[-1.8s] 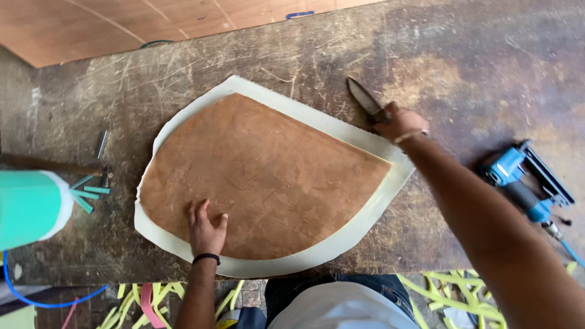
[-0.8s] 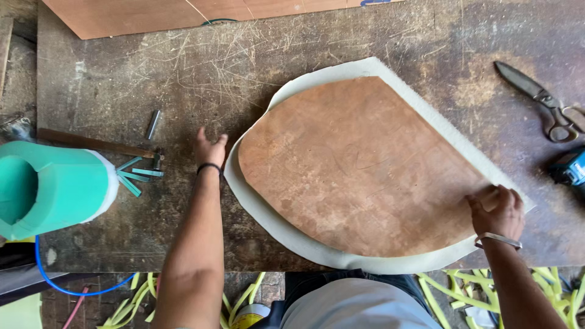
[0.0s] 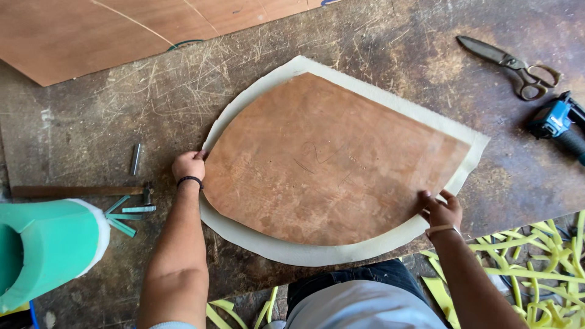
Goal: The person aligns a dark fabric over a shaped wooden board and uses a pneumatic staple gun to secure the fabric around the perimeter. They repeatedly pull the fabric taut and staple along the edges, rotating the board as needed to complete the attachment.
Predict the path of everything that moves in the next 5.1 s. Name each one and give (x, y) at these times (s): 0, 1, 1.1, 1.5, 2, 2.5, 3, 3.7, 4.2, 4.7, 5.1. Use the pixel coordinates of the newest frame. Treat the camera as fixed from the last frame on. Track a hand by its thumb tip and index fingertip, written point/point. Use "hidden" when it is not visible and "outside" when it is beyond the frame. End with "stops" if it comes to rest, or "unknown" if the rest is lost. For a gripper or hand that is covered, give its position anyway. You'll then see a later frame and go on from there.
shaped wooden board: (324, 163) (315, 166) (318, 167) (323, 161) (319, 159) (327, 160) (330, 160) (321, 157) (328, 146) (332, 145) (324, 144)
dark fabric with white backing: (388, 101) (376, 97) (377, 98) (370, 94) (369, 90) (381, 95) (380, 96) (353, 101) (346, 98) (351, 97) (352, 90)
left hand: (205, 150)/(201, 153) (188, 190)/(187, 190) (190, 189)/(188, 189) (201, 178)/(198, 179) (202, 178)/(204, 181) (195, 197)/(188, 195) (195, 199)/(191, 200) (426, 130)/(398, 108) (431, 143)/(393, 106) stops
right hand: (427, 195)/(439, 192) (428, 194)/(417, 202) (419, 198)/(408, 207) (406, 192)/(398, 204) (398, 202)/(408, 197) (404, 201)/(407, 207) (396, 205)/(391, 219) (450, 140)/(459, 137) (444, 133)/(440, 129) (452, 119)/(448, 122) (430, 132)/(434, 131)

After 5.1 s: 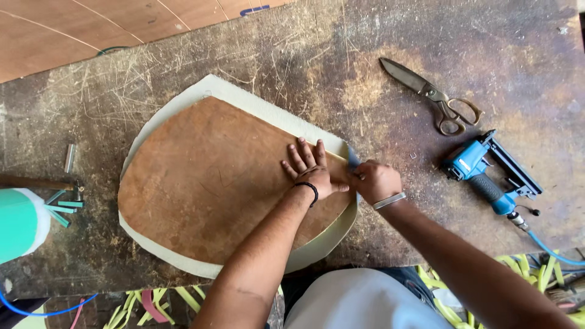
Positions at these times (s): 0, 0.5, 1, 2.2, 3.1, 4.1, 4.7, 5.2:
shaped wooden board: (227, 179) (226, 184) (225, 185) (222, 187) (241, 162) (248, 153) (245, 152) (246, 158)
dark fabric with white backing: (279, 117) (286, 124) (286, 125) (278, 122) (313, 212) (333, 185) (329, 154) (325, 184)
blue pneumatic staple gun: (488, 172) (488, 172) (488, 172) (395, 184) (470, 177) stops
left hand: (346, 188)/(317, 140) (353, 176)/(315, 140) (347, 176)/(315, 140) (342, 173)/(322, 139) (282, 222)/(281, 216) (314, 159)/(304, 142) (319, 170)/(312, 146) (330, 180)/(312, 151)
right hand: (350, 175)/(358, 173) (341, 204)/(344, 179) (423, 182)/(449, 164) (396, 204)/(407, 198) (350, 198)/(363, 181) (344, 191)/(349, 205) (325, 168)/(324, 180) (325, 161)/(318, 140)

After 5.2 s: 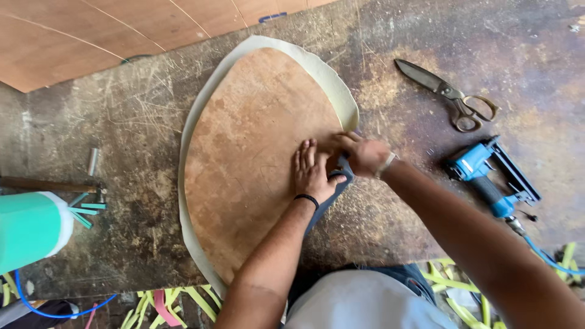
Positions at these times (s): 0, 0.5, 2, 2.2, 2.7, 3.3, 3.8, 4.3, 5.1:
shaped wooden board: (258, 160) (260, 163) (262, 186) (267, 181) (267, 163) (221, 184) (259, 231) (271, 225) (305, 274)
dark fabric with white backing: (338, 183) (335, 191) (332, 198) (333, 197) (322, 98) (261, 47) (319, 106) (321, 123) (387, 185)
blue pneumatic staple gun: (489, 175) (488, 173) (449, 198) (449, 205) (447, 209) (447, 209) (447, 209) (447, 209) (440, 202)
left hand: (342, 179)/(324, 151) (341, 176)/(328, 157) (268, 138)/(262, 128) (203, 114)/(188, 108) (229, 64)/(221, 61) (229, 69)/(220, 54) (312, 62)/(346, 115) (331, 105)/(320, 130) (364, 218)/(355, 168)
right hand: (338, 160)/(331, 139) (470, 198)/(515, 182) (432, 217)/(451, 188) (434, 223)/(452, 194) (351, 190)/(350, 182) (285, 48)/(249, 93) (357, 105)/(328, 117) (336, 136)/(314, 143) (423, 222)/(447, 200)

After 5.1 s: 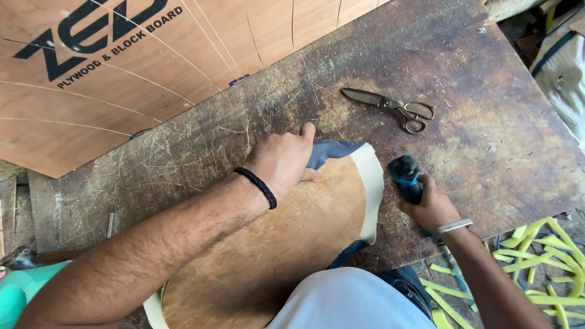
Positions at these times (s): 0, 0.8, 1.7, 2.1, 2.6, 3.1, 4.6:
shaped wooden board: (274, 238) (262, 256) (278, 254) (256, 252) (240, 204) (243, 209) (262, 201)
dark fabric with white backing: (329, 151) (325, 151) (316, 169) (304, 144) (242, 104) (250, 134) (265, 124)
blue pneumatic staple gun: (409, 181) (359, 197) (417, 213) stops
left hand: (316, 180)/(296, 139) (293, 162)/(298, 124) (348, 115)/(357, 119) (289, 121)/(329, 107) (253, 24)/(286, 14) (287, 71)/(290, 43) (308, 54)/(291, 54)
right hand: (400, 203)/(415, 178) (356, 234)/(360, 225) (348, 191)/(313, 201) (300, 155)/(279, 192) (284, 78)/(276, 90) (289, 72)/(313, 68) (317, 62)/(312, 79)

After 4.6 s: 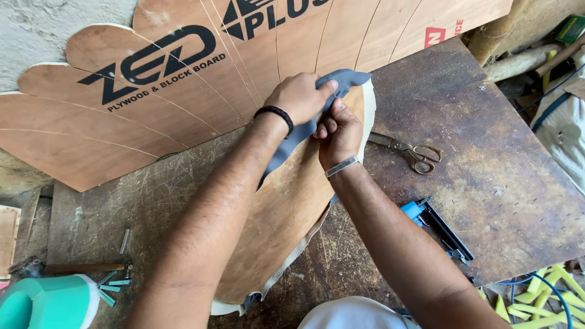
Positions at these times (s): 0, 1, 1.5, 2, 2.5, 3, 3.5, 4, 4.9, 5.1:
shaped wooden board: (288, 206) (300, 197) (288, 212) (292, 207) (296, 202) (294, 205) (287, 212) (278, 212) (282, 172) (276, 167)
dark fabric with white backing: (294, 142) (329, 85) (285, 158) (282, 170) (286, 169) (286, 172) (288, 157) (285, 160) (256, 146) (249, 149)
blue pneumatic staple gun: (431, 225) (390, 134) (372, 142) (357, 170) (386, 126) (387, 121) (366, 156) (393, 215) (340, 207) (340, 207)
left hand: (335, 88)/(320, 88) (327, 114)/(298, 89) (282, 90)/(295, 55) (317, 127)/(322, 76) (316, 133)/(321, 78) (315, 140)/(319, 78) (293, 199)/(295, 110) (211, 234)/(216, 225) (238, 166)/(260, 160) (224, 187)/(234, 164)
right hand: (341, 95)/(336, 108) (381, 162)/(383, 136) (366, 167)/(363, 130) (359, 194)/(364, 165) (386, 158)/(391, 139) (381, 153)/(381, 128) (368, 182)/(372, 164) (376, 219)/(382, 198) (234, 195)/(242, 213) (232, 198)/(240, 215)

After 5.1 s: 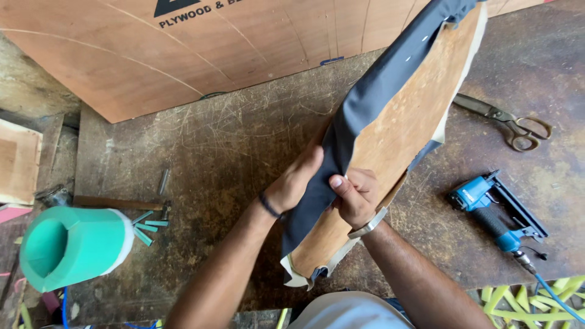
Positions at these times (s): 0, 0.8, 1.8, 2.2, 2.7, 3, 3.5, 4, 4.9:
shaped wooden board: (388, 146) (404, 169) (375, 191) (398, 217) (387, 211) (373, 205) (390, 205) (396, 189) (401, 182)
dark fabric with white backing: (356, 119) (365, 123) (371, 130) (397, 156) (392, 145) (388, 148) (401, 157) (440, 91) (475, 77)
blue pneumatic staple gun: (492, 208) (481, 203) (413, 223) (453, 252) outside outside outside outside (454, 220)
left hand: (314, 159)/(322, 133) (341, 189)/(331, 154) (341, 204)/(329, 155) (369, 191)/(379, 115) (365, 100)/(407, 77) (400, 139)/(415, 85) (414, 138)/(441, 71) (447, 111)/(442, 68) (445, 107)/(446, 48)
right hand: (336, 175)/(333, 196) (461, 216)/(487, 190) (403, 240)/(407, 216) (421, 229)/(439, 205) (429, 131)/(415, 153) (421, 150)/(410, 170) (447, 129)/(464, 119) (449, 104)/(443, 102) (437, 238)/(462, 213)

